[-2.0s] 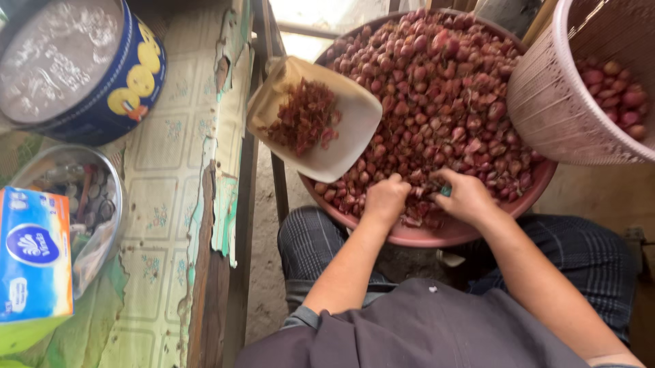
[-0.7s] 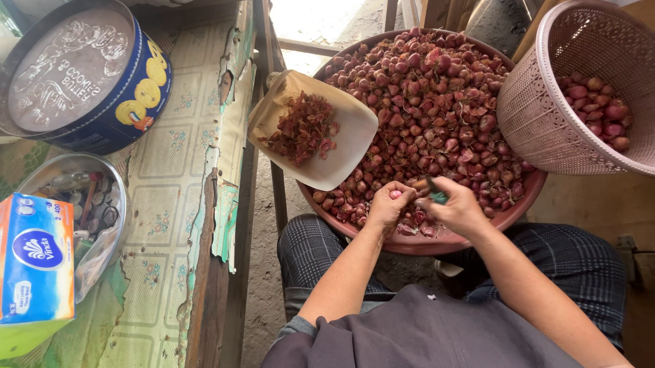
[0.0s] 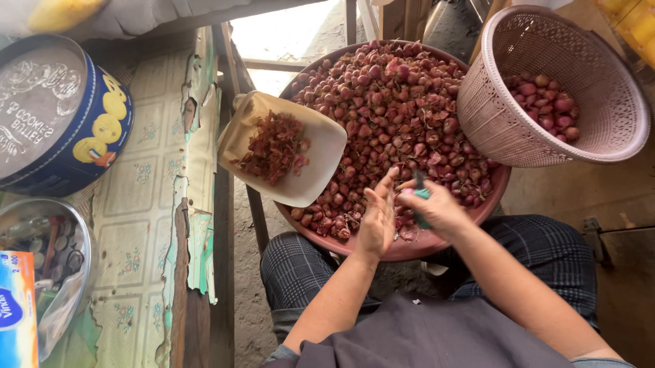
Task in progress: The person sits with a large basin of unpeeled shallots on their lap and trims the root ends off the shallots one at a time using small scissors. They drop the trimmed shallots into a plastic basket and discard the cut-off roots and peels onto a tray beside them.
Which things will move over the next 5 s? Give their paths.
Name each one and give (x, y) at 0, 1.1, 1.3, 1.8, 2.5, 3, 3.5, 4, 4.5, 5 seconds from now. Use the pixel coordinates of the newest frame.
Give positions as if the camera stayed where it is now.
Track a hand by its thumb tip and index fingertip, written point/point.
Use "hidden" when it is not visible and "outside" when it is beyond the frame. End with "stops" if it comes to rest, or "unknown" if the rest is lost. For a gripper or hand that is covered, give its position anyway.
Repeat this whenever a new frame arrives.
small teal-handled knife: (421, 192) (421, 199) (423, 197) (412, 201) (411, 199) (418, 210) (426, 195) (431, 193) (419, 198) (408, 200)
small red shallot: hidden (401, 203) (401, 200) (397, 195) (398, 197) (396, 194) (379, 193) hidden hidden hidden
left hand: (365, 188)/(392, 169) (397, 205)/(396, 199) (400, 205)/(400, 198) (392, 196)/(389, 192) (398, 201)/(394, 192) (392, 196)/(390, 187) (375, 190)/(375, 187) (396, 199)/(392, 195) stops
right hand: (403, 192)/(401, 187) (408, 211)/(407, 198) (406, 207)/(403, 194) (404, 203)/(401, 188) (410, 200)/(401, 195) (413, 199)/(402, 187) (426, 187)/(417, 177) (417, 196)/(416, 187) (416, 193)/(408, 182) (410, 202)/(404, 191)

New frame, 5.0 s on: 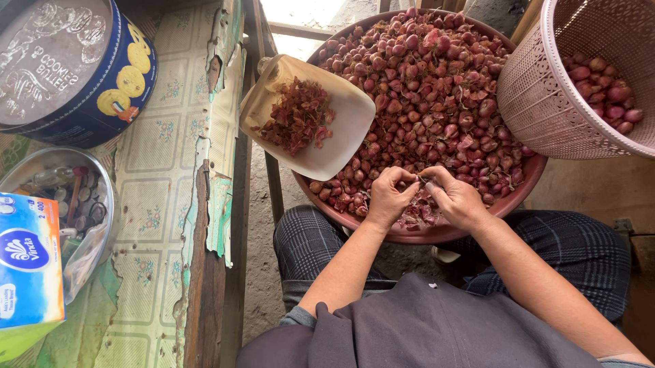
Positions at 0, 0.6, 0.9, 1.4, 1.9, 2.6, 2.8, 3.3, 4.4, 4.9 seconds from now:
small teal-handled knife: (428, 184) (441, 185) (447, 180) (450, 179) (443, 182) (445, 177) (433, 175) (428, 182) (443, 189) (435, 183)
small red shallot: hidden hidden hidden (424, 182) (419, 184) (408, 177) (416, 173) (418, 176) (426, 179) (417, 181)
left hand: (419, 184)/(414, 180) (407, 177)/(408, 173) (416, 184)/(422, 179) (425, 178)/(429, 178) (422, 182)/(425, 183) (419, 172)/(422, 169) (413, 173)/(417, 166) (417, 175)/(418, 170) (422, 181)/(420, 174) (422, 186)/(419, 177)
right hand: (429, 186)/(424, 174) (440, 177)/(431, 169) (446, 174)/(437, 165) (433, 184)/(434, 174) (427, 187)/(428, 178) (430, 177)/(432, 162) (438, 178)/(432, 159) (429, 184)/(422, 171) (443, 174)/(431, 173) (436, 184)/(428, 177)

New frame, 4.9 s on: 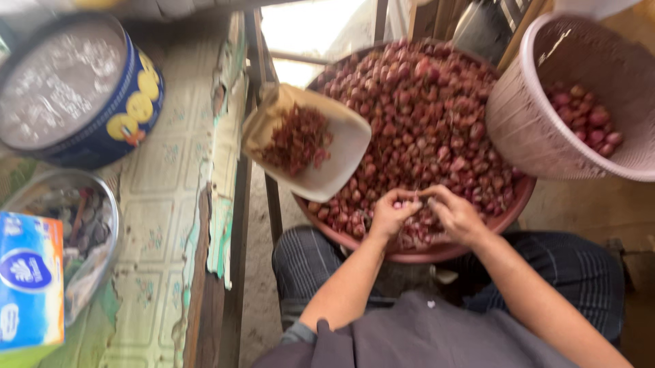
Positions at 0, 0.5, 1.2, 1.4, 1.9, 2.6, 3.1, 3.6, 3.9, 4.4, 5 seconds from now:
small teal-handled knife: (431, 202) (422, 202) (437, 195) (440, 196) (434, 206) (453, 194) (462, 195) (453, 199) (623, 97) (437, 204) (435, 209)
small red shallot: (413, 200) (413, 201) (401, 200) (410, 208) (412, 203) (414, 196) (405, 210) (499, 149) (605, 80) hidden hidden
left hand: (418, 206)/(415, 197) (416, 205)/(412, 201) (399, 194)/(406, 193) (389, 181)/(425, 186) (412, 200)/(418, 200) (412, 198)/(413, 193) (371, 185)/(414, 188) (392, 187)/(421, 175) (382, 196)/(384, 195) (406, 201)/(404, 194) (410, 198)/(409, 195)
right hand: (432, 203)/(423, 197) (424, 202)/(422, 196) (419, 199)/(422, 194) (422, 198)/(421, 190) (419, 206)/(416, 189) (434, 193)/(434, 180) (443, 190)/(439, 183) (432, 202)/(434, 194) (577, 97)/(573, 82) (416, 210)/(416, 189) (432, 196)/(421, 187)

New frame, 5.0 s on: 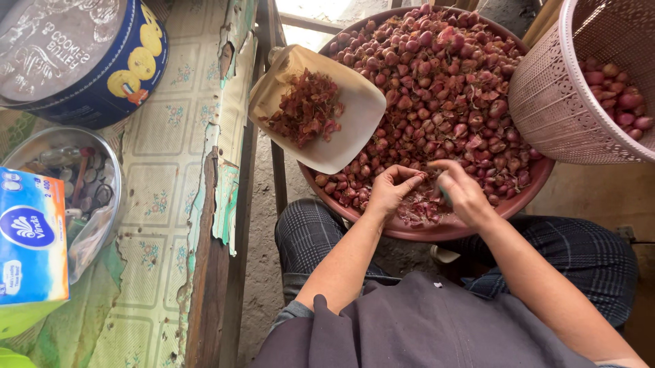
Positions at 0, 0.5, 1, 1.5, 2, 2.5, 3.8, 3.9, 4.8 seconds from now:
small teal-handled knife: (442, 189) (415, 181) (434, 180) (452, 179) (443, 179) (435, 173) (447, 183) (446, 187) (439, 178)
small red shallot: (423, 176) (408, 178) (415, 176) hidden hidden hidden hidden hidden hidden
left hand: (417, 178)/(416, 174) (409, 179)/(407, 177) (413, 180)/(413, 175) (387, 170)/(391, 168) (399, 177)/(397, 172) (414, 176)/(411, 173) (415, 178)/(415, 169) (416, 174)/(417, 167) (417, 180)/(419, 169)
right hand: (440, 175)/(430, 166) (421, 182)/(417, 176) (423, 177)/(418, 168) (437, 178)/(437, 161) (430, 182)/(431, 167) (421, 180)/(415, 171) (446, 171)/(437, 164) (446, 177)/(436, 165) (440, 178)/(433, 168)

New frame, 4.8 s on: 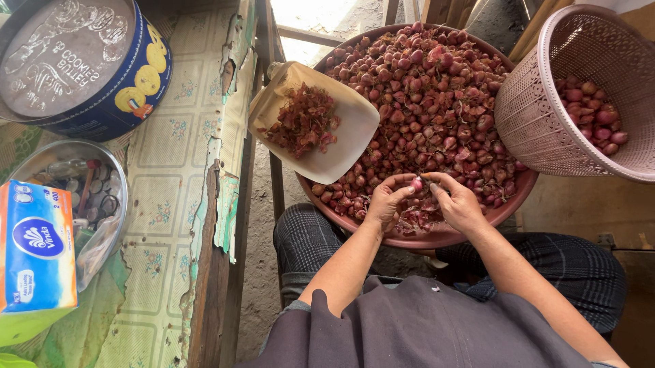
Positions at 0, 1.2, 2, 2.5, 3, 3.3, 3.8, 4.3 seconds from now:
small teal-handled knife: (432, 186) (434, 195) (439, 206) (436, 205) (439, 196) (437, 196) (441, 193) (428, 186)
left hand: (411, 188)/(412, 178) (417, 190)/(412, 178) (417, 195)/(415, 179) (410, 186)/(410, 174) (396, 184)/(389, 185) (398, 192)/(399, 187) (418, 189)/(417, 184) (415, 187)/(412, 183)
right hand: (433, 186)/(426, 176) (431, 194)/(422, 182) (432, 194)/(424, 182) (435, 192)/(424, 183) (436, 186)/(430, 176) (422, 200)/(427, 186) (425, 195)/(425, 190) (429, 194)/(427, 179)

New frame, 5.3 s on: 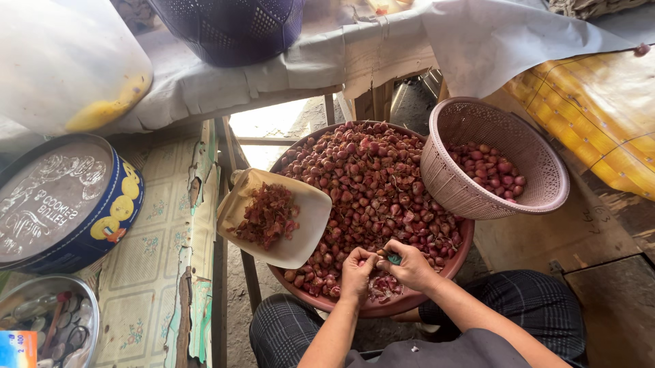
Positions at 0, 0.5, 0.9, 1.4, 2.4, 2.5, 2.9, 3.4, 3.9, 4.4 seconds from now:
small teal-handled knife: (392, 258) (392, 254) (403, 260) (398, 255) (407, 255) (407, 249) (414, 247) (409, 246) (520, 160) (406, 254)
small pink shallot: (378, 257) (379, 252) (384, 248) (381, 250) (385, 249) (386, 250) (389, 249) (398, 247) hidden hidden
left hand: (375, 253)/(374, 254) (379, 254)/(374, 245) (381, 253)/(378, 246) (381, 251)/(378, 241) (382, 257)/(379, 243) (384, 257)/(381, 245) (381, 254)/(381, 248) (389, 242)/(390, 223) (375, 278)/(372, 270) (382, 264)/(380, 254)
right hand: (378, 262)/(383, 257) (390, 254)/(383, 245) (398, 251)/(389, 244) (396, 253)/(387, 248) (401, 244)/(394, 235) (397, 249)/(393, 239) (403, 252)/(405, 233) (395, 246)/(389, 242) (498, 150)/(508, 134) (391, 268)/(387, 250)

